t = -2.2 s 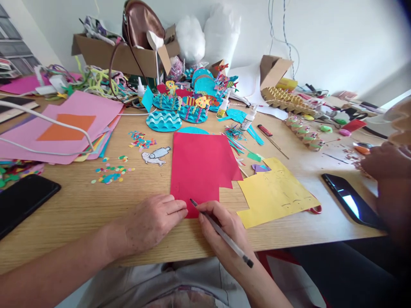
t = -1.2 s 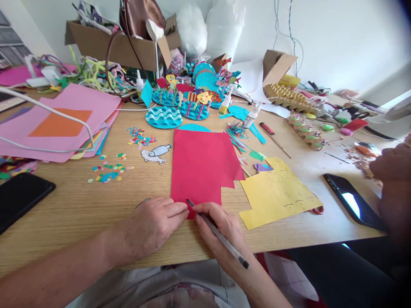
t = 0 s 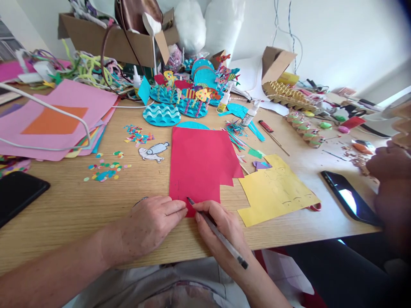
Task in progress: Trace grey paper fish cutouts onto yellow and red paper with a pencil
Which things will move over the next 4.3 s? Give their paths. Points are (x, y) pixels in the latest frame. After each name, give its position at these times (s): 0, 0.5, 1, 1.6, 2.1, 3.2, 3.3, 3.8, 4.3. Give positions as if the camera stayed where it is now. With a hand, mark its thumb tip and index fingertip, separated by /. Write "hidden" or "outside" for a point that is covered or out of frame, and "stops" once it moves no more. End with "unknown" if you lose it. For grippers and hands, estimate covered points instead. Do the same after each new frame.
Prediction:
clear pen with black ends: (217, 233) (220, 235) (231, 230) (227, 233) (223, 232) (227, 236) (227, 235) (232, 239) (224, 239)
left hand: (178, 216)/(188, 214) (178, 216)/(188, 213) (175, 215)/(188, 213) (166, 222)/(180, 221) (168, 224)/(181, 220) stops
right hand: (201, 214)/(193, 212) (203, 214)/(195, 213) (208, 213)/(203, 211) (201, 219)/(198, 222) (197, 220)/(195, 225) (202, 221)/(198, 226) (202, 221)/(198, 226) (203, 223)/(201, 227) (198, 224)/(194, 229)

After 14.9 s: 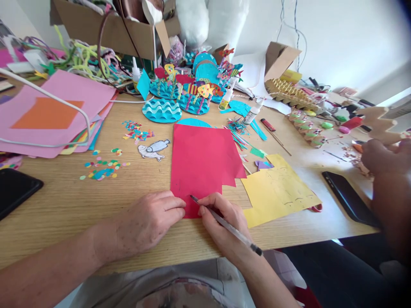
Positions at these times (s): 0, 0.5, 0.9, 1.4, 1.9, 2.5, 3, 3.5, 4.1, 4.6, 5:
clear pen with black ends: (226, 225) (227, 225) (226, 225) (227, 225) (228, 224) (228, 226) (228, 226) (229, 226) (260, 258) (254, 294) outside
left hand: (174, 213)/(185, 219) (174, 212)/(184, 220) (175, 212)/(184, 220) (174, 213)/(183, 219) (174, 212)/(184, 220) (174, 212)/(183, 220) (174, 212)/(184, 219) (174, 212)/(184, 219) (168, 202)/(186, 210) (154, 220)/(168, 216) (149, 226)/(172, 224)
right hand: (204, 207)/(198, 207) (205, 208)/(198, 208) (205, 208)/(198, 209) (206, 208)/(198, 208) (206, 208)/(200, 208) (206, 209)/(199, 209) (207, 209)/(200, 209) (206, 209)/(201, 209) (232, 223)/(227, 218) (237, 277)/(232, 278) outside/(253, 294)

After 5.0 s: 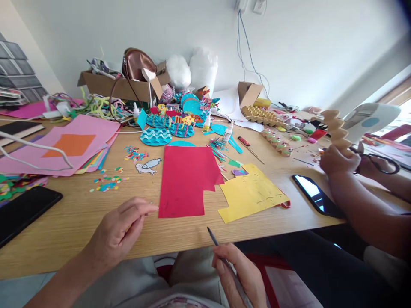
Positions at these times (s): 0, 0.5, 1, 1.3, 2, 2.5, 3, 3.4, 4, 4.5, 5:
clear pen with black ends: (229, 269) (241, 257) (232, 234) (225, 231) (215, 232) (212, 232) (214, 232) (232, 206) (213, 197) (214, 196) (209, 193)
grey paper fish cutout: (152, 163) (152, 163) (152, 163) (152, 163) (151, 163) (153, 164) (154, 164) (173, 165) (195, 199) stops
left hand: (142, 214)/(158, 211) (144, 188)/(155, 189) (131, 202)/(141, 198) (131, 184)/(141, 178) (143, 171)/(146, 167) (149, 168)/(149, 165) (150, 164)/(153, 161) (165, 167)/(175, 169) (190, 191)/(198, 193) (186, 182)/(196, 177) (185, 203)/(198, 208)
right hand: (222, 267)/(214, 255) (230, 250)/(224, 247) (222, 225)/(217, 220) (222, 225)/(209, 217) (214, 236)/(206, 224) (212, 235)/(203, 227) (215, 234)/(202, 232) (229, 203)/(226, 191) (203, 203)/(202, 202) (203, 203)/(199, 200) (205, 203)/(199, 201)

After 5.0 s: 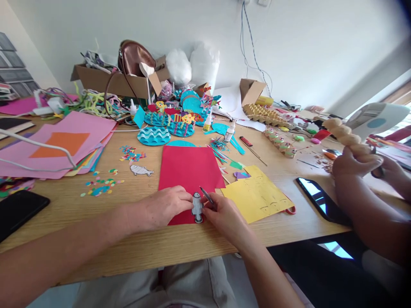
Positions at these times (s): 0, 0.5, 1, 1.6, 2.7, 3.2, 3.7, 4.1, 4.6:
left hand: (183, 210)/(197, 215) (183, 212)/(199, 214) (181, 210)/(196, 214) (178, 210)/(195, 215) (173, 197)/(187, 206) (169, 213)/(183, 221) (174, 216)/(192, 212) (168, 207)/(192, 209) (172, 205)/(192, 208)
right hand: (205, 209)/(199, 206) (204, 207)/(201, 208) (211, 209)/(209, 209) (203, 213)/(202, 213) (201, 212)/(200, 210) (203, 212)/(203, 213) stops

